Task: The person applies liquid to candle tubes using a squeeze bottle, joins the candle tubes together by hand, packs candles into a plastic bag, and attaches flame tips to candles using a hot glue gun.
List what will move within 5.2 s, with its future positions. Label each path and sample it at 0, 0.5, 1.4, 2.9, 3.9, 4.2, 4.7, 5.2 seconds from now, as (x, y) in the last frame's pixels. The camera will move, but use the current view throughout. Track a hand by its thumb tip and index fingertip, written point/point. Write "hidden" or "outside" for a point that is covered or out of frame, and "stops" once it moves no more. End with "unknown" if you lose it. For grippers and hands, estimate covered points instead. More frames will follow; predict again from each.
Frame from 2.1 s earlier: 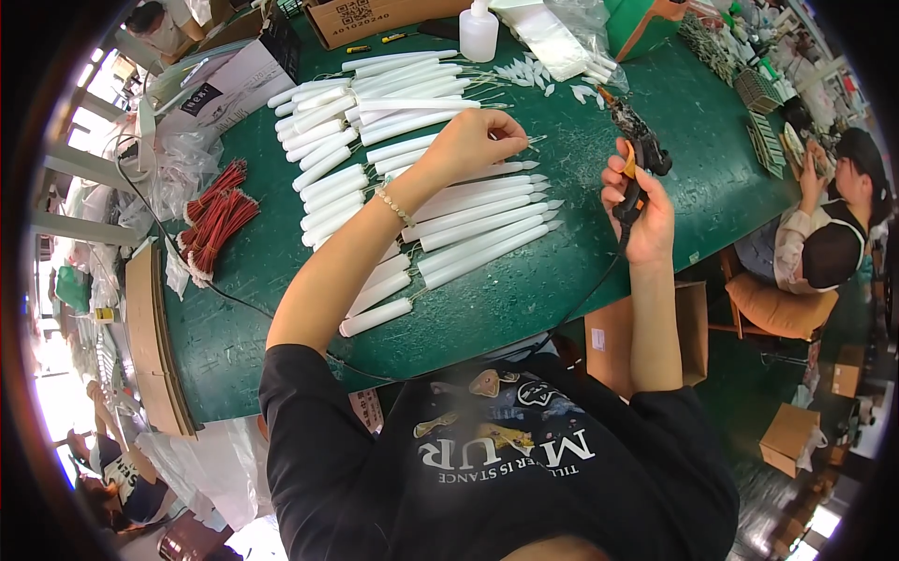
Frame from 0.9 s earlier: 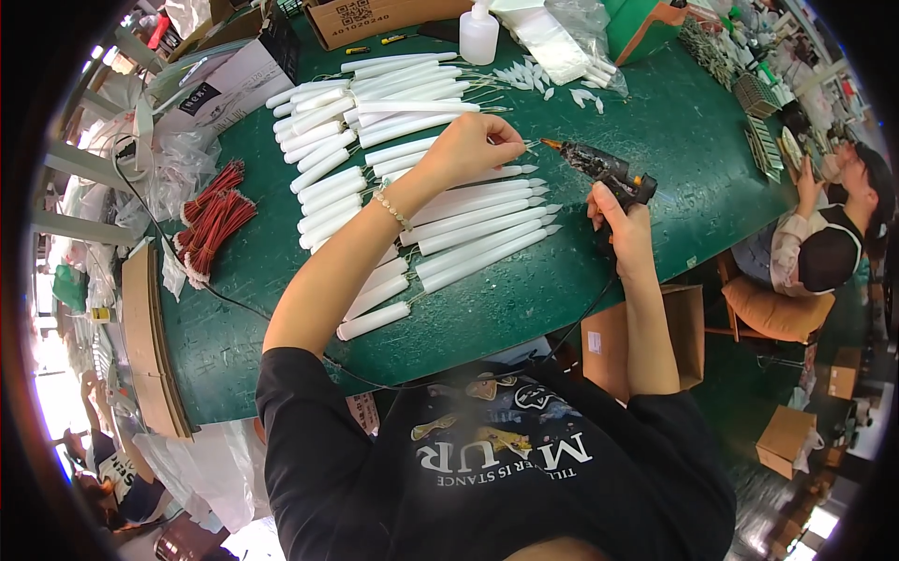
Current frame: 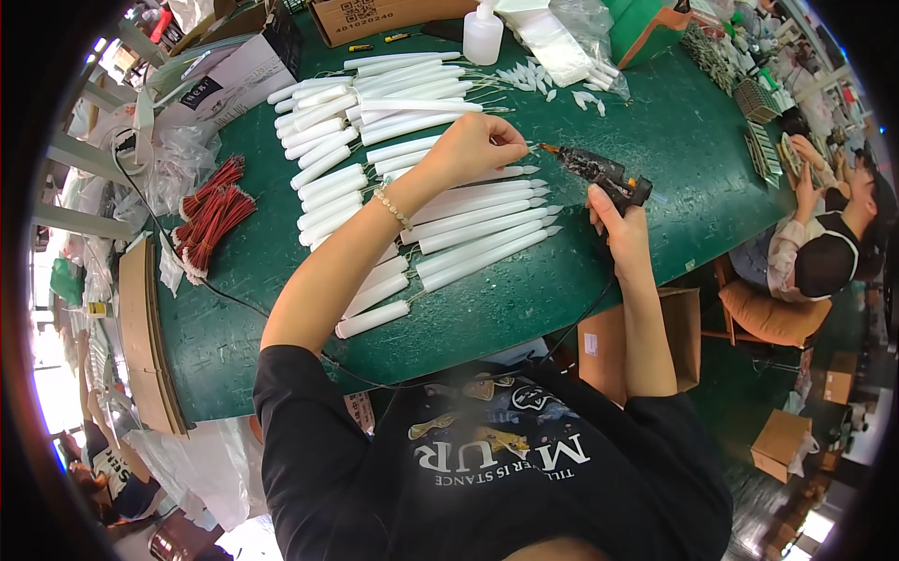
black hot glue gun: (603, 175) (615, 169) (625, 147) stops
white LED candle tube: (471, 173) (469, 174) (394, 174) (396, 176) (409, 171) (466, 167) stops
translucent flame tip: (600, 108) (600, 108) (599, 106) (555, 163) (542, 169) stops
left hand: (524, 150)/(515, 152) (525, 150)/(515, 151) (525, 155)/(518, 157) (526, 167)/(522, 164) (524, 168)/(519, 165) (516, 164)/(513, 156) (521, 179)/(523, 164) (520, 178)/(523, 163)
right hand: (593, 185)/(589, 199) (602, 177)/(602, 194) (600, 106)/(612, 107) (560, 161)/(551, 155) (549, 170)/(541, 163) (552, 164)/(544, 157) (547, 169)/(541, 160) (547, 170)/(539, 162)

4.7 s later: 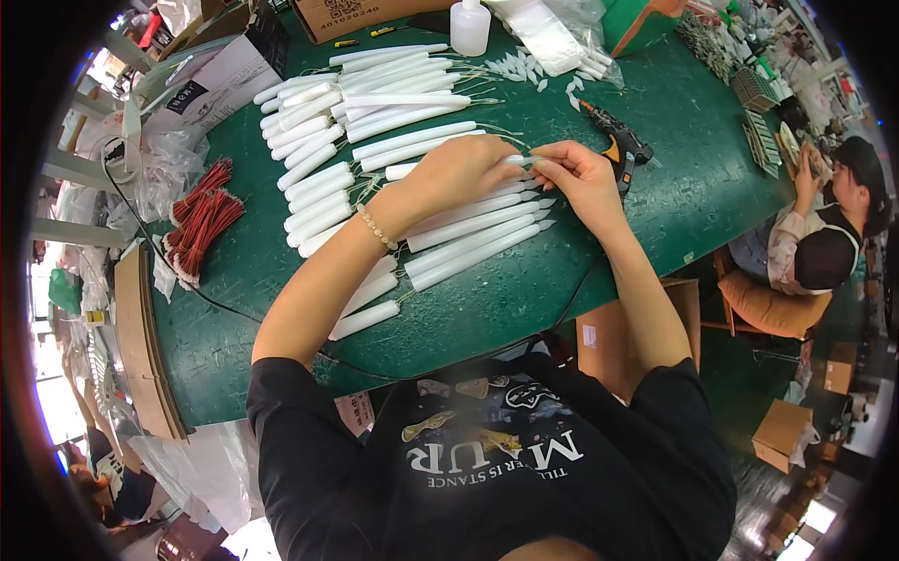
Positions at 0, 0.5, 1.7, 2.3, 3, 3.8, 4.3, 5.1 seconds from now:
black hot glue gun: (621, 137) (621, 137) (621, 137) (622, 139) (591, 120) (654, 112) (605, 142) (592, 133)
white LED candle tube: (457, 165) (456, 165) (447, 156) (486, 159) stops
left hand: (513, 172)/(515, 156) (512, 171)/(516, 156) (520, 160)/(512, 150) (484, 136)/(475, 132) (519, 132)/(516, 128) (517, 127)/(520, 124) (517, 131)/(516, 131) (514, 132)/(514, 133)
right hand: (540, 161)/(533, 153) (540, 162)/(532, 155) (531, 153)/(541, 153) (616, 163)/(643, 159) (616, 147)/(594, 140) (657, 131)/(645, 126) (619, 168)/(600, 162) (604, 154)/(586, 148)

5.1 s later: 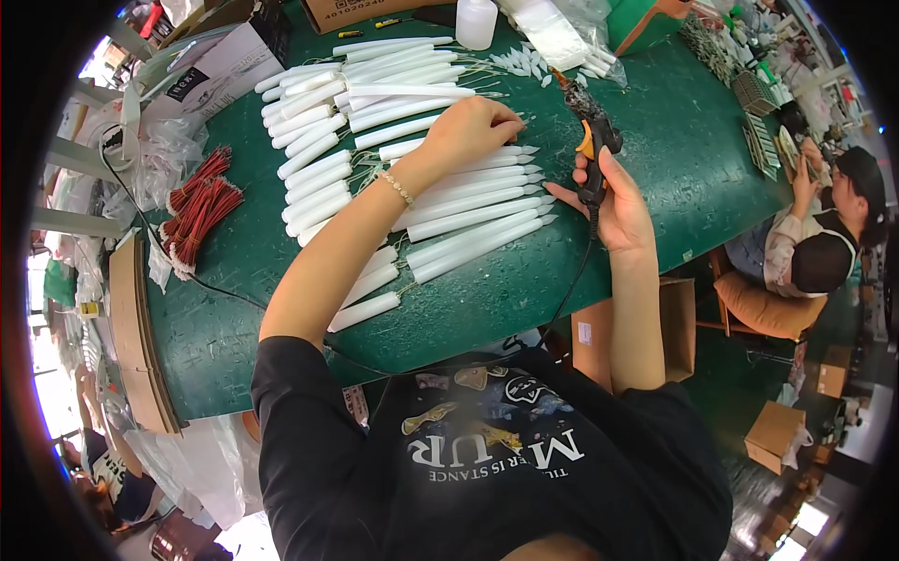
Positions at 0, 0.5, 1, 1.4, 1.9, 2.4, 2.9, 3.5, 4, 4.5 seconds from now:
black hot glue gun: (596, 129) (594, 110) (575, 101) (617, 129) (596, 144) (594, 144) (596, 144) (643, 149) stops
white LED candle tube: (412, 146) (412, 147) (407, 147) (409, 144) (408, 144) (408, 144) (408, 144) (388, 149) stops
translucent flame tip: (579, 98) (579, 98) (579, 98) (579, 98) (579, 98) (579, 98) (579, 98) (579, 98) (581, 99) (543, 130)
right hand: (607, 151)/(588, 144) (572, 126)/(576, 119) (549, 125)/(565, 109) (604, 155)/(603, 137) (584, 162)/(579, 170) (584, 162)/(581, 172) (585, 163)/(583, 174) (650, 143)/(629, 167) (590, 100)/(606, 101) (549, 131)/(551, 131)

